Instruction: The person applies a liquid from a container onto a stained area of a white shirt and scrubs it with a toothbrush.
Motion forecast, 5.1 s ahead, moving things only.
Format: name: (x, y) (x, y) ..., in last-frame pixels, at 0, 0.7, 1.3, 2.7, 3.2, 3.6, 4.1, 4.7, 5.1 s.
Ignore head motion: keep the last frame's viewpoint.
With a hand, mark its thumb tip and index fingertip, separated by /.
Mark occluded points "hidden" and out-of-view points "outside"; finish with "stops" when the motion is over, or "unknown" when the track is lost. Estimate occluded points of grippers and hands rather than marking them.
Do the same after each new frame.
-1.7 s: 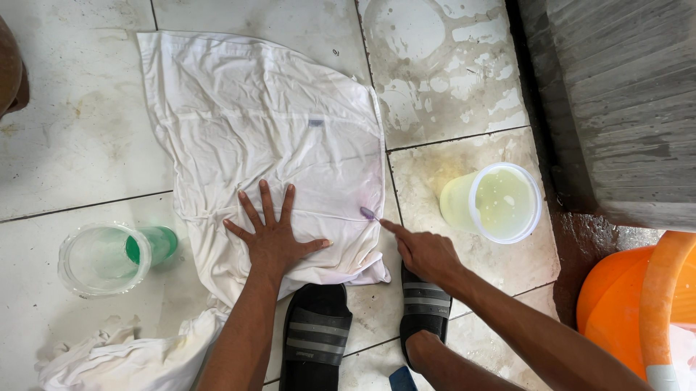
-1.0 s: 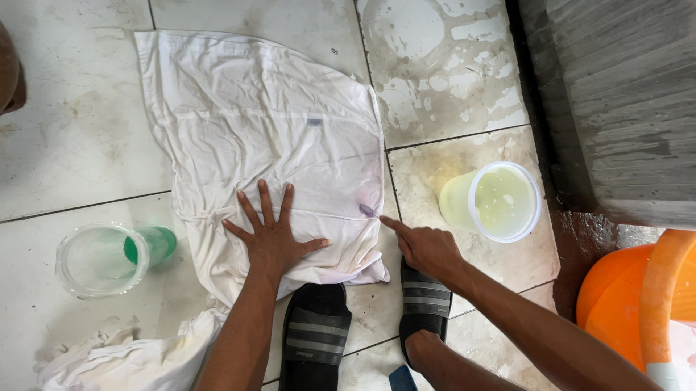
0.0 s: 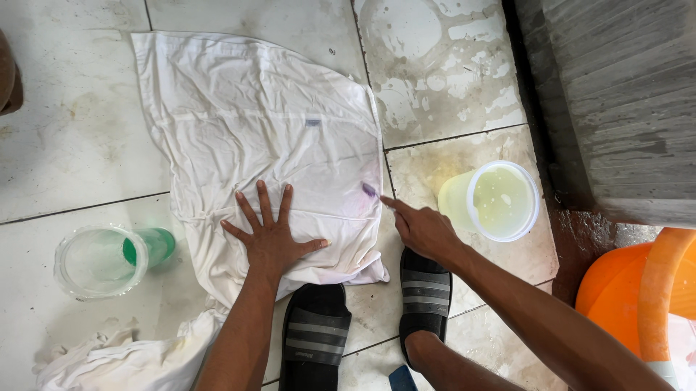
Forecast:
right hand: (397, 213)/(382, 200) (395, 218)/(381, 206) (399, 215)/(383, 204) (396, 228)/(381, 213) (399, 215)/(386, 203) (398, 222)/(384, 212) (399, 221)/(386, 213) (400, 219)/(386, 211) (396, 214)/(385, 206)

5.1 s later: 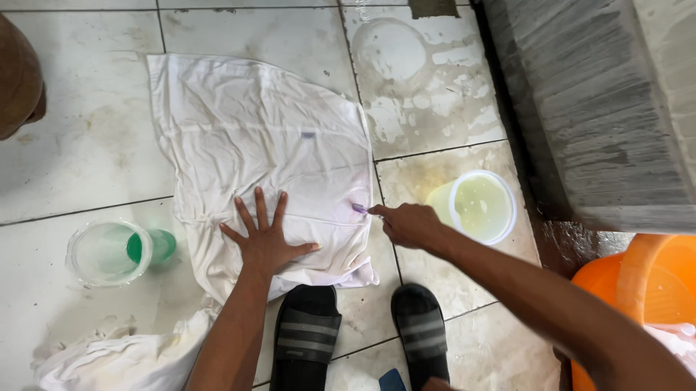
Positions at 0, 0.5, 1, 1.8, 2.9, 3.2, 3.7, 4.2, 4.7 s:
purple toothbrush: (362, 210) (360, 186) (361, 194) (360, 197) (360, 211) (357, 189) (349, 219) (353, 214) (361, 208)
left hand: (318, 251)/(284, 196) (318, 250)/(283, 196) (310, 249)/(286, 204) (338, 230)/(294, 188) (342, 252)/(285, 199) (339, 255)/(283, 201) (340, 254)/(285, 201) (341, 252)/(286, 199) (337, 243)/(286, 201)
right hand: (384, 223)/(374, 216) (384, 179)/(372, 179) (385, 202)/(382, 186) (387, 216)/(385, 215) (382, 201)/(372, 198) (379, 185)/(373, 183) (369, 240)/(365, 222) (369, 240)/(359, 220) (373, 233)/(366, 210)

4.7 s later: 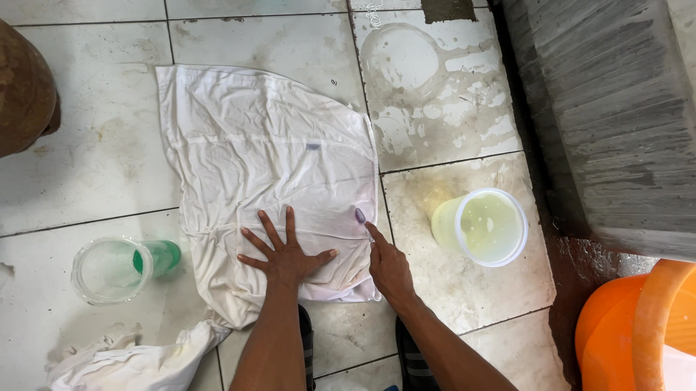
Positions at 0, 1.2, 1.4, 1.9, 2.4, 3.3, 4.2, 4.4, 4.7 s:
purple toothbrush: (362, 219) (365, 227) (364, 232) (361, 229) (359, 231) (360, 237) (360, 219) (360, 235) (361, 228)
right hand: (374, 245)/(367, 221) (373, 258)/(369, 231) (378, 269)/(370, 233) (374, 264)/(366, 230) (370, 265)/(367, 232) (375, 270)/(366, 240) (364, 251)/(358, 217) (375, 274)/(368, 235) (377, 253)/(361, 226)

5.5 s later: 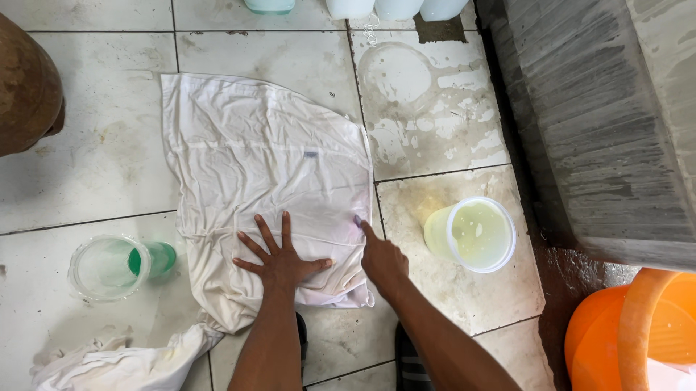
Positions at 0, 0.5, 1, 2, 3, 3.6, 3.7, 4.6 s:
purple toothbrush: (359, 222) (354, 220) (357, 236) (354, 236) (353, 229) (354, 215) (353, 232) (354, 234)
right hand: (368, 251)/(360, 222) (363, 253)/(355, 223) (369, 265)/(359, 235) (364, 268)/(356, 237) (362, 265)/(355, 232) (361, 252)/(358, 220) (362, 267)/(357, 234) (361, 276)/(358, 239)

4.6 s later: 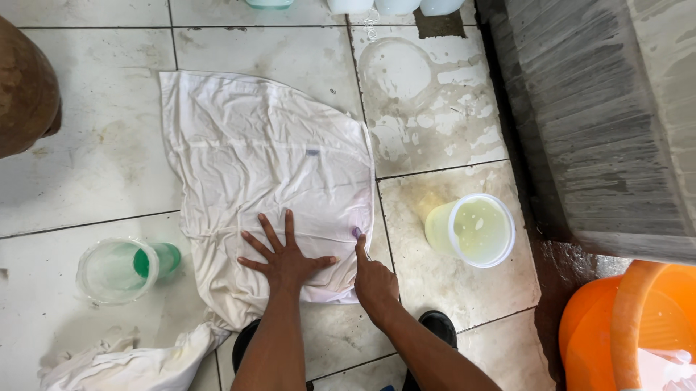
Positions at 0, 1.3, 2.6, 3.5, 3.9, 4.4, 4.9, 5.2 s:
purple toothbrush: (358, 234) (357, 240) (361, 227) (361, 219) (363, 220) (361, 220) (360, 231) (364, 220)
right hand: (365, 274)/(362, 238) (366, 278)/(361, 242) (372, 264)/(364, 228) (369, 258)/(364, 226) (370, 257)/(366, 224) (366, 260)/(364, 226) (365, 266)/(363, 232) (368, 256)/(365, 224)

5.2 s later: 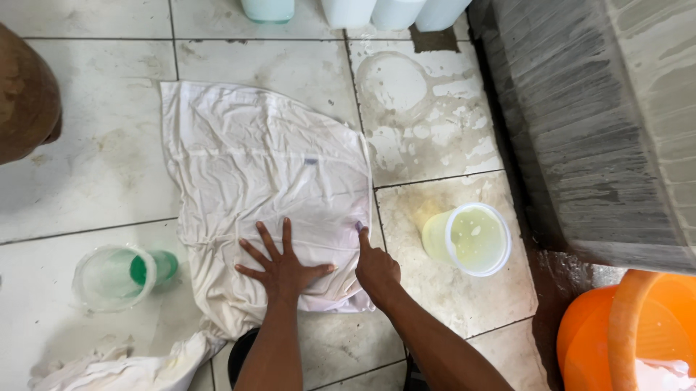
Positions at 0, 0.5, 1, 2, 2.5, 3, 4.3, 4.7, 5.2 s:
purple toothbrush: (360, 227) (354, 233) (349, 247) (353, 237) (358, 232) (355, 232) (352, 243) (343, 244) (355, 239)
right hand: (364, 263)/(360, 231) (362, 269)/(361, 235) (358, 282)/(356, 245) (361, 274)/(354, 240) (369, 271)/(360, 234) (367, 267)/(362, 234) (361, 276)/(356, 242) (360, 263)/(350, 241) (374, 258)/(367, 237)

